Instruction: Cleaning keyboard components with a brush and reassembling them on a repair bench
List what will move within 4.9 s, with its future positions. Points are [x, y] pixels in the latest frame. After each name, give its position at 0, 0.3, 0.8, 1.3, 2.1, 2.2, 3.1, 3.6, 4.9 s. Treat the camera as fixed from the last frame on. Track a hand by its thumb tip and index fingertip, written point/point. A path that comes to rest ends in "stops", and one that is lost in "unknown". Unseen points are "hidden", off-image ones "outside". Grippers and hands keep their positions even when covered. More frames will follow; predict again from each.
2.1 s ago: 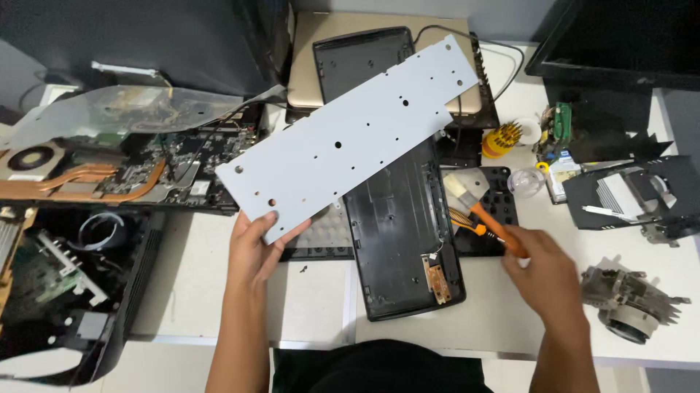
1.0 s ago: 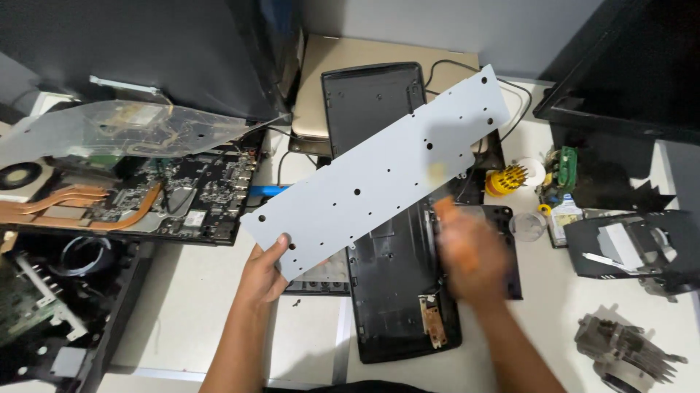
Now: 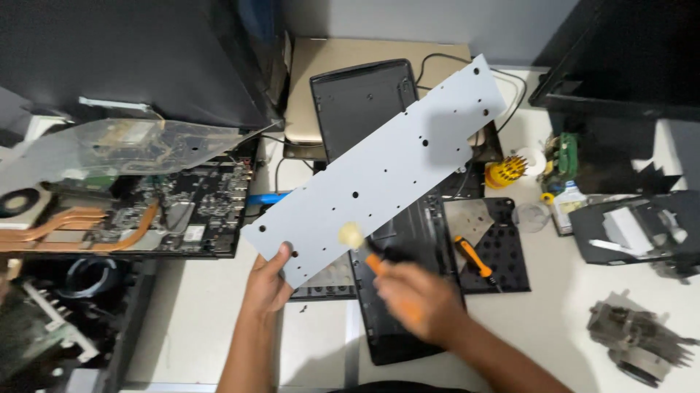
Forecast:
white perforated metal backplate: [373, 178] [378, 178] [378, 181] [377, 178] [381, 175] [386, 172] [379, 181] [375, 184] [373, 184]
orange-handled brush: [382, 273] [388, 248] [366, 287] [420, 218] [292, 268] [275, 295] [476, 180] [508, 129] [488, 145]
left hand: [286, 247]/[289, 223] [291, 244]/[290, 225] [289, 244]/[291, 228] [295, 246]/[293, 228] [306, 248]/[302, 235] [310, 257]/[307, 246] [300, 253]/[295, 230] [298, 249]/[294, 227] [295, 246]/[293, 222]
right hand: [391, 300]/[382, 280] [383, 267]/[381, 261] [368, 306]/[361, 298] [424, 224]/[420, 223] [296, 289]/[286, 283] [278, 309]/[266, 306] [472, 189]/[478, 184] [505, 135]/[508, 130] [490, 154]/[486, 140]

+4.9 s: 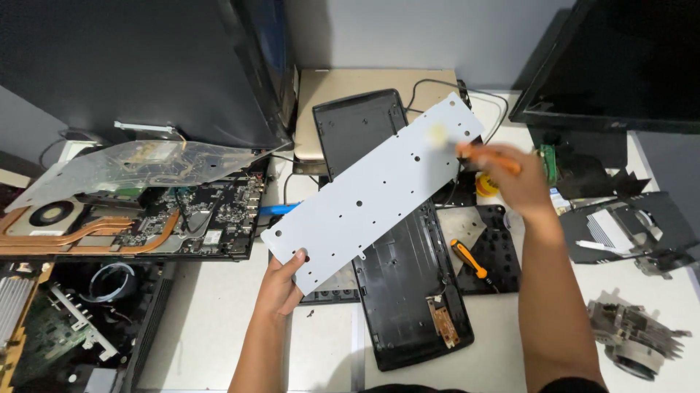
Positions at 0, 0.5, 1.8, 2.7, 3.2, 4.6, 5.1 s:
white perforated metal backplate: [373, 193] [371, 193] [374, 192] [373, 192] [373, 202] [386, 209] [383, 208]
orange-handled brush: [474, 152] [486, 174] [328, 266] [387, 222] [450, 184] [408, 215] [404, 217]
left hand: [303, 252]/[300, 231] [302, 251]/[297, 230] [259, 237]/[297, 224] [255, 237]/[293, 223] [278, 289]/[246, 242] [312, 291]/[345, 279] [302, 293]/[344, 277]
right hand: [475, 159]/[471, 147] [487, 180]/[484, 172] [337, 278]/[326, 266] [388, 237]/[383, 224] [456, 193]/[452, 182] [409, 246]/[405, 228] [403, 253]/[404, 231]

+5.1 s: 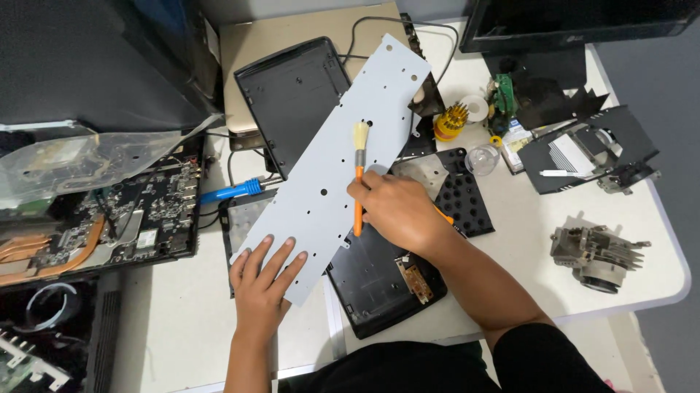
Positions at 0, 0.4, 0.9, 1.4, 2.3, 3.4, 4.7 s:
white perforated metal backplate: [334, 172] [330, 177] [297, 176] [246, 177] [216, 199] [330, 125] [331, 137]
orange-handled brush: [359, 178] [374, 162] [454, 104] [433, 95] [422, 139] [400, 125] [463, 90]
left hand: [263, 277]/[303, 253] [252, 284]/[294, 257] [229, 275]/[253, 261] [161, 267]/[176, 262] [172, 332]/[173, 324] [230, 229]/[229, 215] [209, 246]/[223, 220]
right hand: [364, 216]/[361, 193] [394, 185]/[368, 171] [441, 122]/[448, 110] [429, 113]/[430, 91] [428, 122]/[433, 160] [406, 148]/[409, 120] [462, 108]/[467, 83]

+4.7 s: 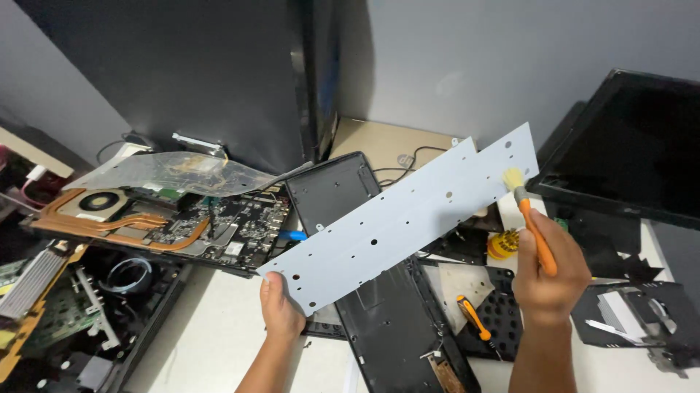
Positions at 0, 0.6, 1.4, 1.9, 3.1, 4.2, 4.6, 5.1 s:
white perforated metal backplate: [399, 221] [394, 213] [411, 238] [415, 245] [400, 225] [191, 179] [26, 225] [155, 179]
orange-handled brush: [530, 219] [487, 241] [485, 231] [515, 220] [549, 209] [497, 256] stops
left hand: [269, 274]/[286, 258] [263, 273]/[286, 252] [278, 272]/[297, 261] [286, 274]/[302, 263] [267, 272]/[290, 251] [133, 344]/[148, 285] [145, 306]/[108, 301] [236, 187]/[191, 209]
right hand: [528, 232]/[535, 215] [493, 254]/[487, 239] [487, 244]/[480, 241] [524, 228]/[517, 219] [548, 222]/[544, 213] [514, 281]/[507, 264] [518, 271]/[511, 255] [514, 272]/[505, 261]

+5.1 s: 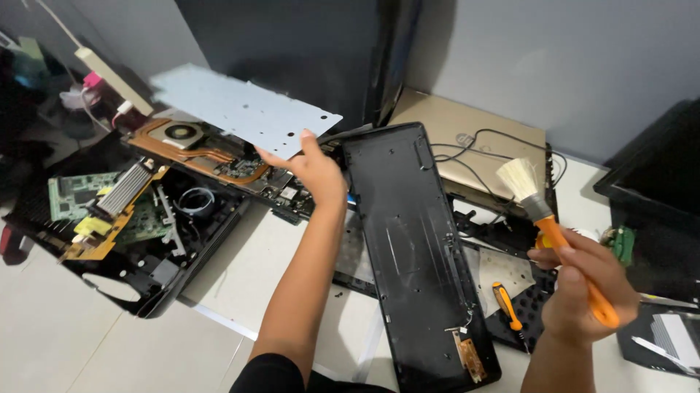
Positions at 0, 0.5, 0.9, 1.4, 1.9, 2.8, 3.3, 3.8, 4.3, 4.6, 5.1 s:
white perforated metal backplate: [243, 107] [257, 118] stops
orange-handled brush: [558, 239] [572, 240] [588, 242] [625, 249] [587, 239] [465, 248] [505, 240] [605, 253] [595, 251] [624, 255] [552, 225]
black keyboard bottom case: [413, 251] [413, 251] [416, 253] [421, 197] [323, 125] [296, 138] [324, 142] [350, 146] [352, 147] [358, 150] [407, 106]
left hand: [301, 136]/[257, 152] [373, 178]/[345, 154] [374, 201]/[375, 184] [371, 157]/[366, 136] [268, 175]/[246, 150] [234, 187]/[211, 167] [253, 193]/[235, 171] [277, 194]/[260, 172] [280, 195]/[259, 174] [281, 193]/[266, 175] [341, 136]/[331, 112]
right hand: [573, 262]/[564, 250] [585, 266]/[579, 252] [598, 262]/[592, 250] [640, 279]/[631, 263] [600, 264]/[592, 252] [465, 250]/[460, 258] [496, 242]/[492, 220] [586, 247]/[579, 241] [578, 245]/[571, 239] [611, 234]/[610, 229] [548, 238]/[554, 235]

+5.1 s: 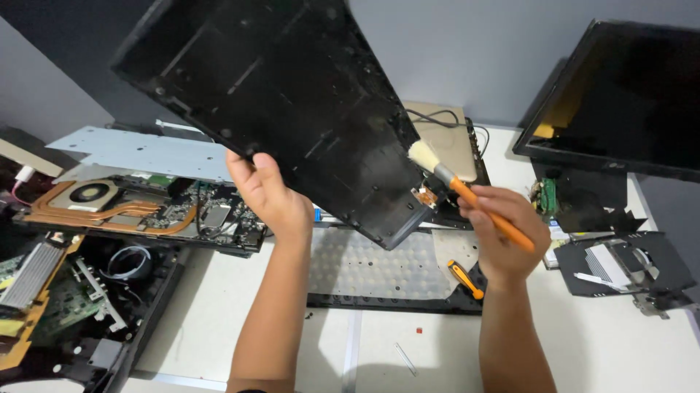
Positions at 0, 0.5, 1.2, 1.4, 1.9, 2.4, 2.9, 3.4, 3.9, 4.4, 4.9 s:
orange-handled brush: [470, 195] [403, 29] [371, 155] [349, 105] [385, 215] [394, 211] [406, 97] [419, 113] [459, 99] [431, 184] [509, 156]
black keyboard bottom case: [306, 115] [355, 90] [362, 86] [373, 85] [356, 95] [309, 107] [315, 108] [324, 107] [323, 110] [291, 116] [252, 133]
left hand: [256, 156]/[239, 134] [313, 122]/[304, 93] [296, 122]/[291, 89] [302, 122]/[301, 90] [279, 128]/[286, 100] [267, 137]/[239, 116] [276, 139]/[256, 117] [291, 148]/[264, 122] [293, 153]/[269, 128] [265, 148]/[242, 130] [218, 159]/[214, 159]
right hand: [469, 208]/[474, 203] [403, 66]/[402, 45] [370, 162]/[367, 159] [367, 124]/[358, 124] [391, 219]/[388, 220] [397, 226]/[394, 221] [413, 103]/[409, 105] [419, 104]/[418, 115] [471, 105]/[461, 94] [432, 185]/[428, 184] [518, 173]/[514, 168]

